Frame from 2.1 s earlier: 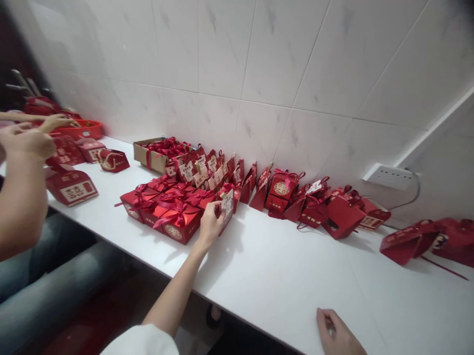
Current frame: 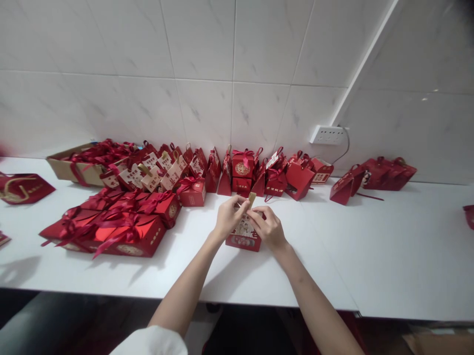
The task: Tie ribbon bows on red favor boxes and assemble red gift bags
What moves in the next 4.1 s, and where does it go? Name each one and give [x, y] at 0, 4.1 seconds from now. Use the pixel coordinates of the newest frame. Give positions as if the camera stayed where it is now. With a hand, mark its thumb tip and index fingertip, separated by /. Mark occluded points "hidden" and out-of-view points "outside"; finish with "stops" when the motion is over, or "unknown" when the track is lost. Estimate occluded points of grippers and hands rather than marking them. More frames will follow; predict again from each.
red gift bag with white card and gold handle: [244, 232] [253, 195]
left hand: [247, 202]/[248, 205] [458, 341]/[455, 296]

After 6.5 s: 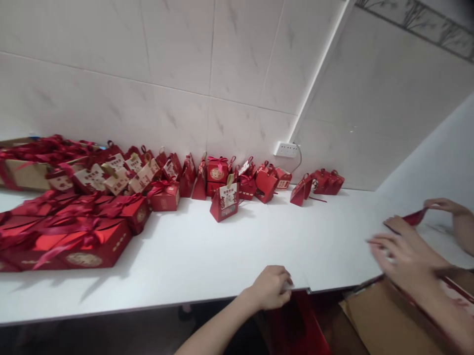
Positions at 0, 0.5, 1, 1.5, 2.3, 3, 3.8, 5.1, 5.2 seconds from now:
red gift bag with white card and gold handle: [225, 202] [223, 203] [231, 216] [230, 225] [190, 194] [193, 191] stops
red favor box with ribbon bow: [93, 244] [93, 244] [93, 244] [93, 244] [93, 244] [92, 246] [124, 250] [230, 259] [230, 259]
left hand: [288, 296]/[293, 287] [226, 275]/[232, 275] [202, 248]/[198, 235] [222, 247]/[208, 227] [183, 279]/[190, 273] [116, 250]/[39, 261] [123, 269]/[72, 269] [223, 267]/[215, 268] [220, 263]/[215, 268]
right hand: [343, 238]/[345, 240] [230, 194]/[233, 189] [240, 212]/[240, 216] [248, 222]/[243, 223] [197, 209]/[197, 206] [236, 258]/[233, 257] [236, 261]/[234, 257] [241, 246]/[242, 248] [242, 248]/[244, 247]

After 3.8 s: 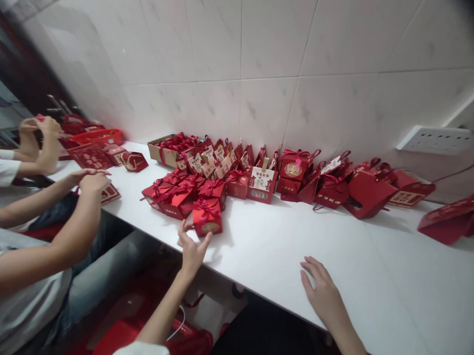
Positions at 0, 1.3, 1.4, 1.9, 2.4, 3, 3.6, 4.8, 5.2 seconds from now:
red favor box with ribbon bow: [207, 217] [297, 269] [298, 268] [298, 268] [295, 268] [296, 269] [298, 270] stops
left hand: [206, 231]/[182, 218] [288, 272]/[278, 269] [285, 267]/[278, 268] [280, 266]/[283, 264] [276, 255]/[276, 259] [286, 263]/[284, 269] [287, 254]/[281, 264] [280, 252]/[272, 251] [290, 260]/[282, 254]
right hand: [300, 270]/[298, 263] [315, 261]/[315, 262] [316, 263]/[317, 262] [315, 264]/[321, 282] [314, 267]/[322, 289] [314, 265]/[319, 286] [320, 270]/[324, 288] [320, 274]/[324, 291] [322, 293]/[328, 317]

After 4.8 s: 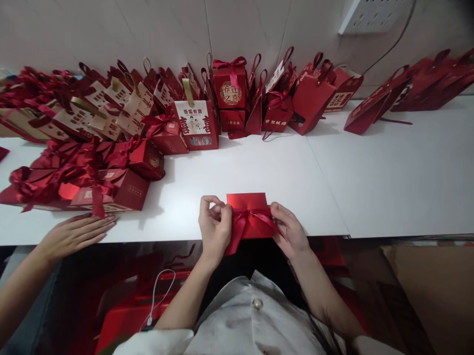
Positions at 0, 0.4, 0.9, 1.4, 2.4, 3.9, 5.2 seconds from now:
left hand: [229, 205]/[220, 208] [240, 209]/[232, 205] [251, 210]/[246, 196] [252, 211]/[246, 196] [252, 210]/[245, 195] [233, 215]/[222, 202] [250, 213]/[239, 196]
right hand: [270, 208]/[275, 219] [272, 224]/[280, 239] [263, 245]/[262, 269] [255, 249]/[248, 273] [275, 208]/[277, 218] [263, 263]/[257, 264] [283, 220]/[288, 240]

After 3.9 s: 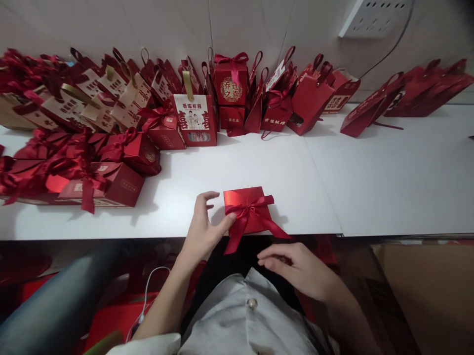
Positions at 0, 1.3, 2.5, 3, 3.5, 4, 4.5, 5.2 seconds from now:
left hand: [231, 211]/[220, 198] [248, 210]/[237, 193] [249, 207]/[237, 192] [248, 209]/[239, 195] [230, 206]/[219, 193] [229, 202]/[221, 219] [226, 202]/[222, 219] [230, 204]/[227, 209]
right hand: [259, 259]/[253, 260] [280, 217]/[284, 237] [259, 245]/[259, 259] [254, 250]/[256, 262] [261, 203]/[270, 214] [265, 200]/[275, 218] [268, 205]/[275, 223] [253, 246]/[269, 192]

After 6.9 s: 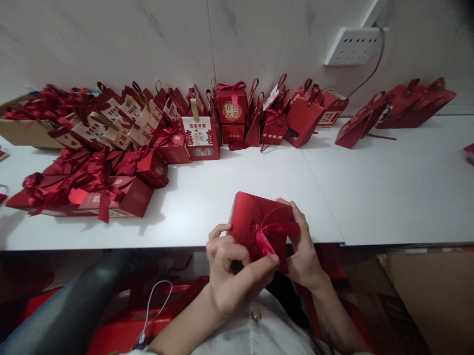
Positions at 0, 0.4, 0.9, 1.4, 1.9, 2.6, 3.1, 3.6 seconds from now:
red favor box with ribbon bow: [259, 229] [261, 229] [265, 231] [266, 232] [271, 231] [311, 232] [339, 231] [345, 231]
left hand: [264, 250]/[275, 258] [265, 251]/[276, 261] [248, 240]/[254, 244] [262, 251]/[271, 264] [268, 252]/[279, 264] [316, 251]/[330, 264] [350, 254]/[369, 265] [358, 254]/[376, 268]
right hand: [264, 250]/[293, 203] [264, 250]/[295, 203] [267, 252]/[300, 204] [268, 253]/[300, 206] [272, 252]/[307, 205] [302, 255]/[346, 211] [325, 253]/[372, 212] [332, 256]/[385, 216]

